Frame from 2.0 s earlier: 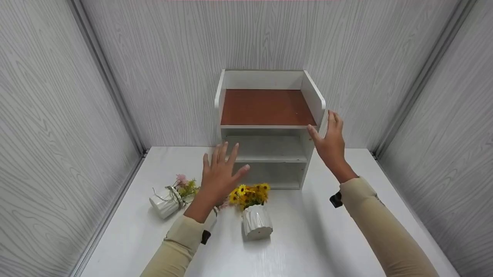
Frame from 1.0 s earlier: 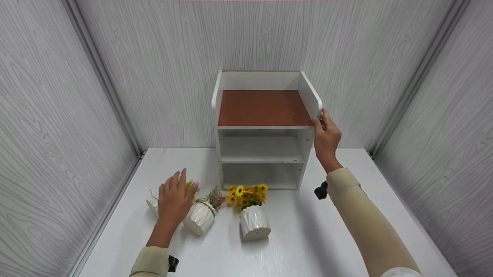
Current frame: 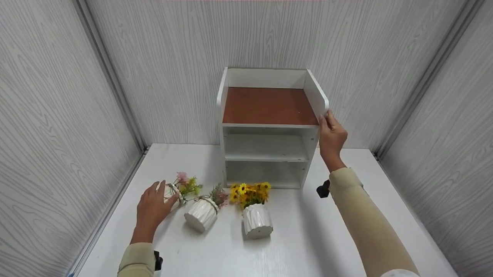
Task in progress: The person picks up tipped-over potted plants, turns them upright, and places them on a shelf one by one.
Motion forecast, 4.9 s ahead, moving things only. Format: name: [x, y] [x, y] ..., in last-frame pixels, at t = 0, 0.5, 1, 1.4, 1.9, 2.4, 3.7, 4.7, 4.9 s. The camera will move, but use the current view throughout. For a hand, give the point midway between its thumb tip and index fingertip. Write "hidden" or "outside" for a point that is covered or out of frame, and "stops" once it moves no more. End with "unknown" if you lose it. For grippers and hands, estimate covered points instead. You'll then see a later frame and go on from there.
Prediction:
left hand: [167, 184] [166, 189] [166, 190] [162, 190] [156, 193] [159, 202] [167, 198] [167, 191] [168, 191]

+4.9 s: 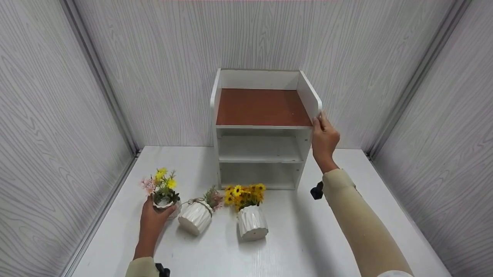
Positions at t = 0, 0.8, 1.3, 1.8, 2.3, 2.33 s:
white pot with yellow and pink flowers: [166, 203] [165, 204] [166, 203] [165, 193] [173, 183] [174, 182]
left hand: [160, 195] [162, 195] [161, 193] [159, 183] [167, 173] [167, 173]

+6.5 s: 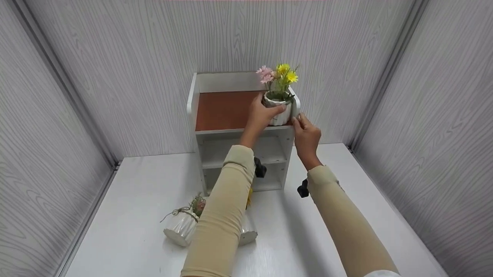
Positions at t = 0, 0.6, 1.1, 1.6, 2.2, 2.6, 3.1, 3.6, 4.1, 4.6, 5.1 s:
left hand: [273, 94] [271, 94] [263, 100] [249, 115] [228, 150] [215, 167] [192, 185] [174, 203] [172, 214] [181, 216] [182, 216]

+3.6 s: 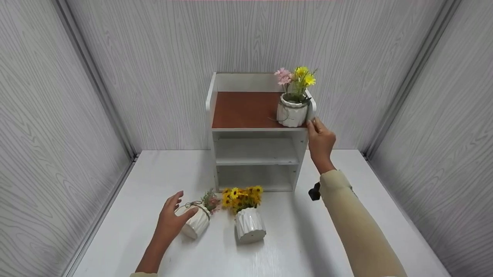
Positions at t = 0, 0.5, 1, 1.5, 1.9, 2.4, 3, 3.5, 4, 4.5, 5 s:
white pot with pink flowers: [196, 220] [196, 219] [198, 218] [200, 218] [197, 219] [195, 222] [191, 224] stops
left hand: [187, 195] [185, 206] [193, 209] [194, 209] [188, 211] [186, 214] [183, 220] [180, 225] stops

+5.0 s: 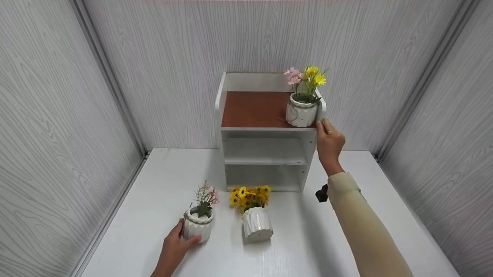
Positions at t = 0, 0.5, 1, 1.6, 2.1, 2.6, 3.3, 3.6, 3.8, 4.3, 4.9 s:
white pot with pink flowers: [199, 223] [205, 211] [210, 205] stops
left hand: [189, 222] [196, 209] [200, 203] [203, 205] [199, 204] [194, 194] [198, 190] [205, 194] unknown

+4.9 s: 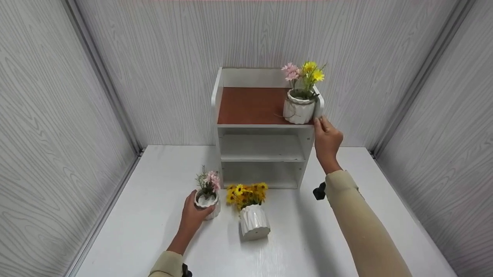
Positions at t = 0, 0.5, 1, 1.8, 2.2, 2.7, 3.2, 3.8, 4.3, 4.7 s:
white pot with pink flowers: [207, 203] [207, 203] [207, 203] [219, 189] [229, 174] [241, 152] [252, 126] [261, 113] [265, 108] [269, 105]
left hand: [202, 193] [203, 194] [202, 193] [214, 178] [225, 164] [236, 142] [248, 115] [258, 101] [260, 95] [264, 91]

